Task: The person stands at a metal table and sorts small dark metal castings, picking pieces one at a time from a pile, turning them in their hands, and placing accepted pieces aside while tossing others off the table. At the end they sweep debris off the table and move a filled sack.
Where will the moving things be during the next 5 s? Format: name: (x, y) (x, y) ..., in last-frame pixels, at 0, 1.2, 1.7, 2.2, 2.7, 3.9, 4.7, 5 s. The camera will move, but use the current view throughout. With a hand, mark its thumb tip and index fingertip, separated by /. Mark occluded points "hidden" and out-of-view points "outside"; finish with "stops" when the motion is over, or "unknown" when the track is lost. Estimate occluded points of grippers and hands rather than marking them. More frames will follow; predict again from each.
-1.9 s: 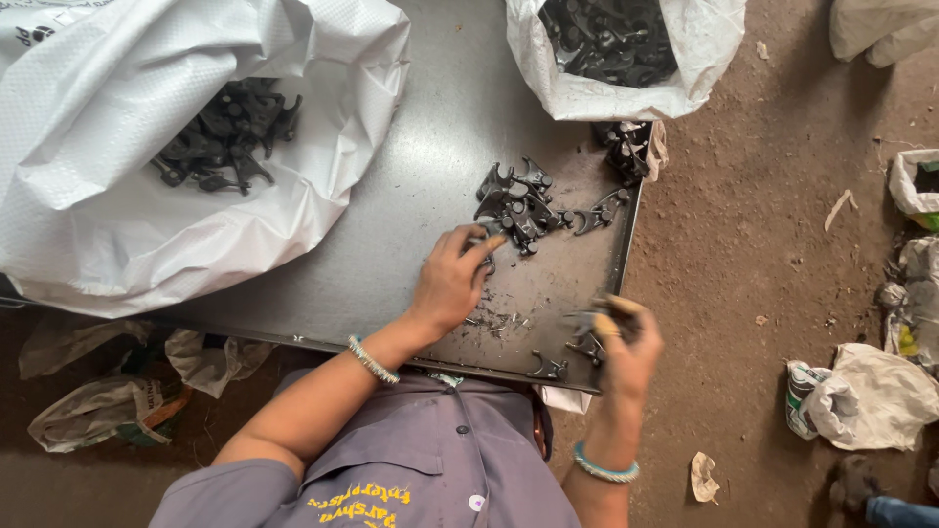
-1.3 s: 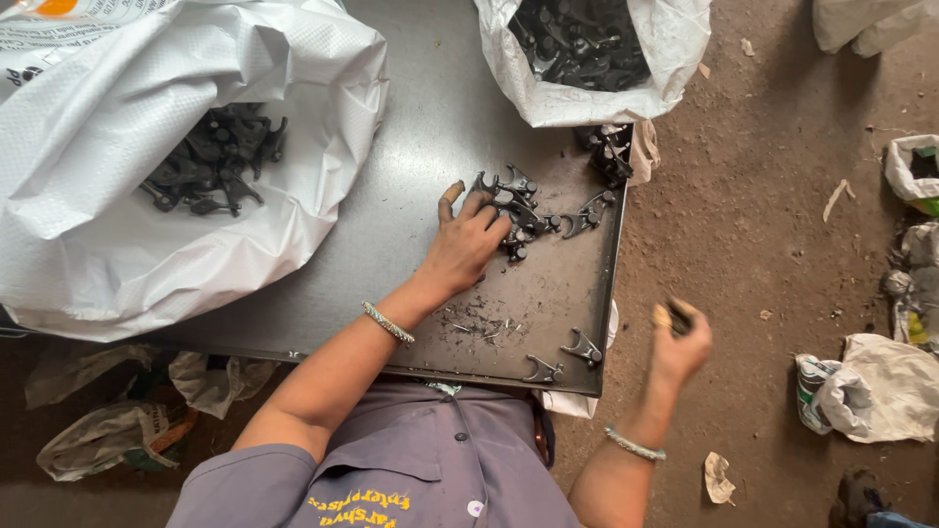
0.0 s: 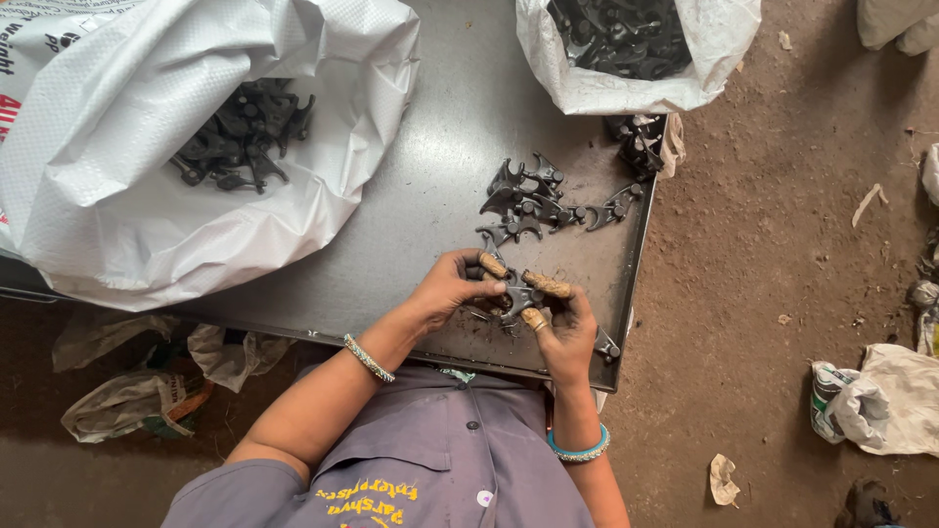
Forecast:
dark forked metal casting: hidden (520, 286) (567, 313) (714, 356) hidden hidden hidden hidden
dark forked metal casting: hidden (489, 265) (501, 278) (508, 283) (504, 283) (685, 340) (706, 308) hidden
left hand: (500, 286)/(499, 275) (486, 282)/(500, 251) (500, 294)/(510, 263) (517, 252)/(514, 215) (495, 247)/(509, 216) (504, 297)/(511, 260) (500, 343)/(513, 321) (495, 347)/(507, 324)
right hand: (523, 307)/(541, 282) (514, 298)/(536, 274) (587, 318)/(589, 303) (715, 341)/(735, 341) (500, 296)/(519, 270) (661, 318)/(675, 321) (686, 280)/(697, 282) (618, 169)/(655, 146)

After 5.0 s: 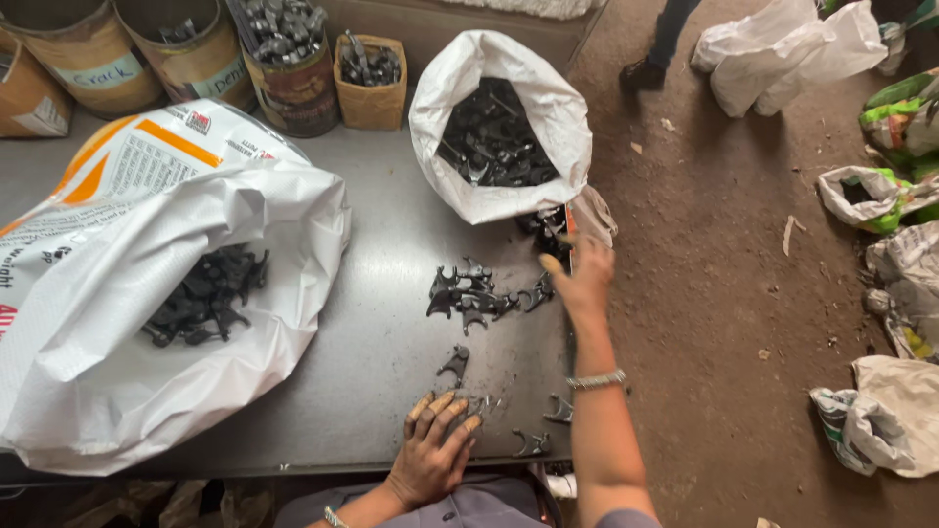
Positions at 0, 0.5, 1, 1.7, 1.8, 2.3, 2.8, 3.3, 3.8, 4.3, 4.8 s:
bunch of dark metal castings: (547, 230) (535, 230) (479, 304) (474, 341) (473, 340) hidden hidden hidden hidden hidden hidden
dark forked metal casting: hidden hidden hidden (448, 354) (447, 356) (481, 400) (483, 406) (627, 411) hidden hidden hidden
dark forked metal casting: hidden hidden hidden hidden hidden (511, 372) (511, 372) (511, 372) (511, 372) (514, 379) (508, 401)
left hand: (470, 443)/(476, 417) (468, 430)/(479, 413) (466, 434)/(475, 414) (430, 361)/(426, 340) (430, 355)/(423, 333) (446, 383)/(456, 379) (465, 392)/(464, 397) (458, 387)/(458, 364) (450, 369)/(461, 342) (454, 381)/(456, 349) (484, 417)/(482, 382)
right hand: (539, 257)/(564, 232) (498, 235)/(528, 208) (467, 309)/(477, 290) (442, 382)/(469, 343) (440, 373)/(461, 339) (509, 392)/(502, 372) (504, 400)/(501, 390) (614, 393)/(625, 397) (549, 377)/(566, 366) (528, 397)/(533, 372) (537, 403)/(534, 378)

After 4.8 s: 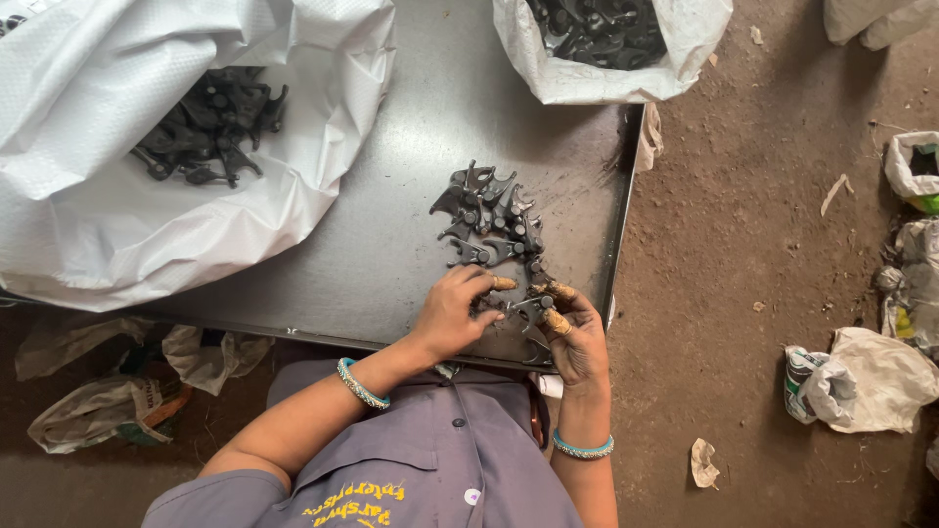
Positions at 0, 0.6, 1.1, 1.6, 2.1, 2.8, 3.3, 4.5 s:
dark forked metal casting: (534, 309) (525, 309) (523, 306) (682, 338) (678, 345) hidden hidden hidden
dark forked metal casting: (538, 273) (538, 273) (538, 273) (538, 273) (538, 273) (538, 273) (548, 280) (513, 305)
left hand: (500, 317)/(505, 284) (506, 307)/(504, 299) (502, 301)/(500, 296) (474, 330)/(500, 309) (446, 320)/(462, 305) (477, 339)/(498, 319) (492, 345)/(509, 329) (496, 313)/(491, 300)
right hand: (553, 314)/(555, 289) (544, 310)/(539, 291) (526, 320)/(531, 311) (649, 314)/(670, 332) (645, 315)/(659, 327) (584, 280)/(601, 272) (558, 282)/(567, 258) (539, 304)/(531, 292)

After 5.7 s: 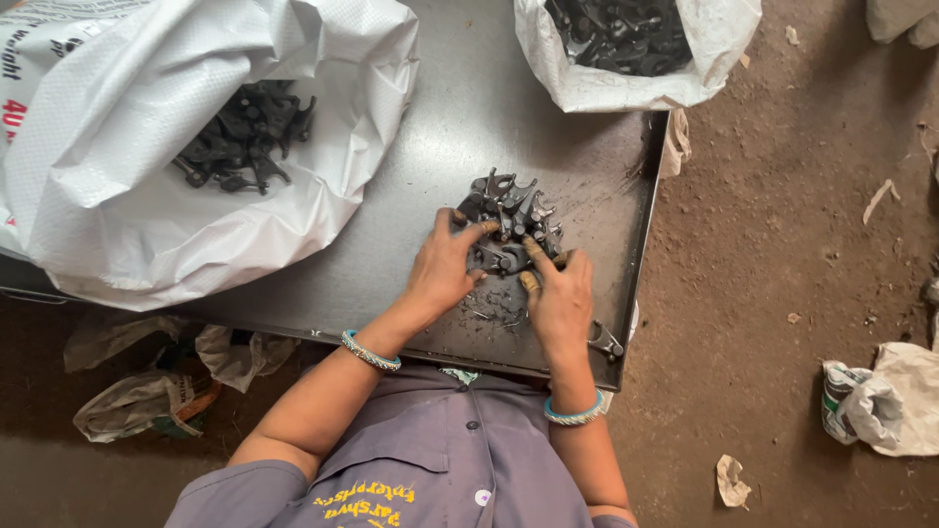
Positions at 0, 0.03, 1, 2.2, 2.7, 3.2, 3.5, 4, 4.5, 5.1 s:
dark forked metal casting: (494, 260) (494, 258) (493, 276) (715, 335) hidden hidden hidden hidden hidden hidden
dark forked metal casting: (549, 255) (548, 253) (699, 348) hidden hidden hidden hidden hidden hidden hidden
dark forked metal casting: hidden hidden hidden (526, 281) (561, 288) hidden hidden hidden hidden hidden
dark forked metal casting: hidden hidden (548, 246) (548, 246) (548, 246) (548, 246) (559, 243) (570, 297) (708, 342) hidden
dark forked metal casting: hidden hidden hidden hidden hidden hidden hidden (548, 248) (548, 248) (565, 271)
left hand: (481, 276)/(491, 226) (481, 276)/(492, 225) (486, 295)/(495, 258) (504, 289)/(508, 260) (471, 232)/(489, 179) (469, 225)/(492, 185) (468, 232)/(489, 192) (491, 276)/(495, 237) (496, 272)/(500, 228) (496, 281)/(500, 239)
right hand: (527, 277)/(532, 248) (526, 275)/(531, 246) (693, 332)/(721, 341) (689, 328)/(723, 325) (541, 287)/(557, 272) (622, 285)/(648, 270) (544, 254)/(569, 236) (592, 303)/(598, 287) (687, 327)/(711, 326) (554, 280)/(588, 259)

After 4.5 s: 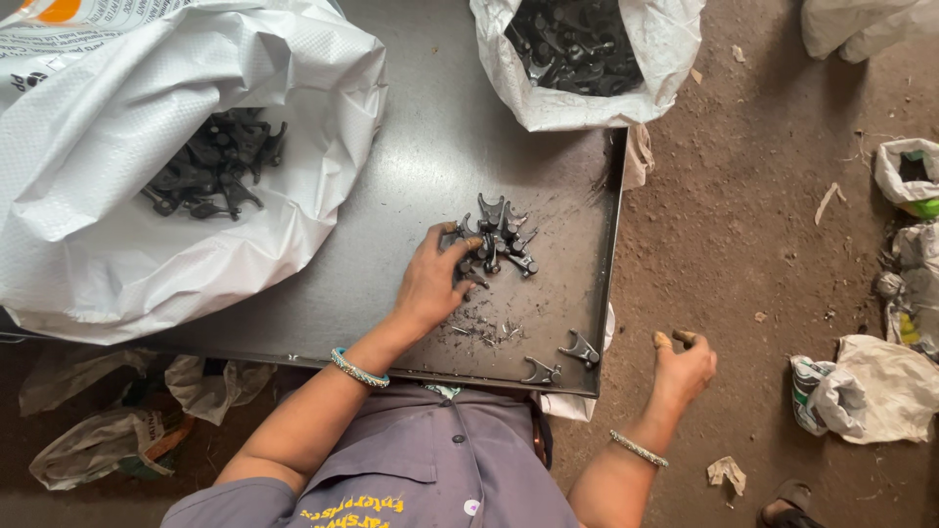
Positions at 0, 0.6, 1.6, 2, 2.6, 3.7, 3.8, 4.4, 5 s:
dark forked metal casting: (521, 261) (539, 283) hidden hidden hidden hidden hidden hidden hidden
dark forked metal casting: hidden (523, 254) (526, 269) (535, 280) (537, 305) hidden hidden hidden hidden
dark forked metal casting: hidden hidden hidden hidden hidden (509, 268) (515, 274) (540, 302) (690, 362)
left hand: (473, 286)/(474, 244) (473, 296)/(475, 254) (473, 309)/(479, 266) (476, 307)/(479, 267) (507, 313)/(509, 281) (464, 303)/(468, 261) stops
right hand: (660, 331)/(681, 329) (530, 292)/(560, 270) (512, 284)/(534, 269) (520, 295)/(548, 279) (549, 309)/(548, 295) (499, 286)/(518, 258) (505, 286)/(525, 260) (566, 303)/(547, 298) (682, 336)/(692, 346)

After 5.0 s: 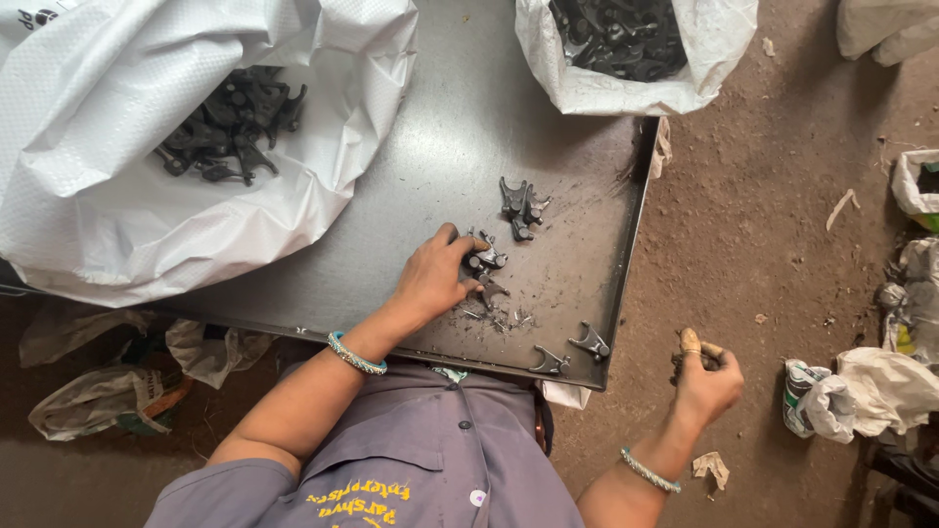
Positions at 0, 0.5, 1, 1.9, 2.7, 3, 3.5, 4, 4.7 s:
dark forked metal casting: (514, 198) (514, 198) (514, 198) (517, 245) (495, 258) (500, 257) (496, 261) (487, 280) (652, 328)
dark forked metal casting: (521, 226) (523, 229) (554, 287) (668, 338) hidden hidden hidden hidden hidden
dark forked metal casting: (536, 210) (536, 210) (536, 210) (536, 210) (540, 282) (562, 294) (698, 344) hidden hidden
left hand: (480, 289)/(484, 247) (478, 286)/(483, 246) (485, 286)/(489, 247) (501, 278)/(511, 218) (489, 284)/(486, 241) (485, 283)/(486, 240) (483, 284)/(479, 234) (466, 280)/(461, 251) (467, 279)/(464, 257)
right hand: (691, 334)/(700, 345) (509, 246)/(520, 223) (574, 298)/(573, 282) (664, 333)/(684, 332) (531, 292)/(544, 281) (579, 297)/(569, 290) (680, 334)/(696, 340) (493, 277)/(493, 248) (626, 313)/(658, 312)

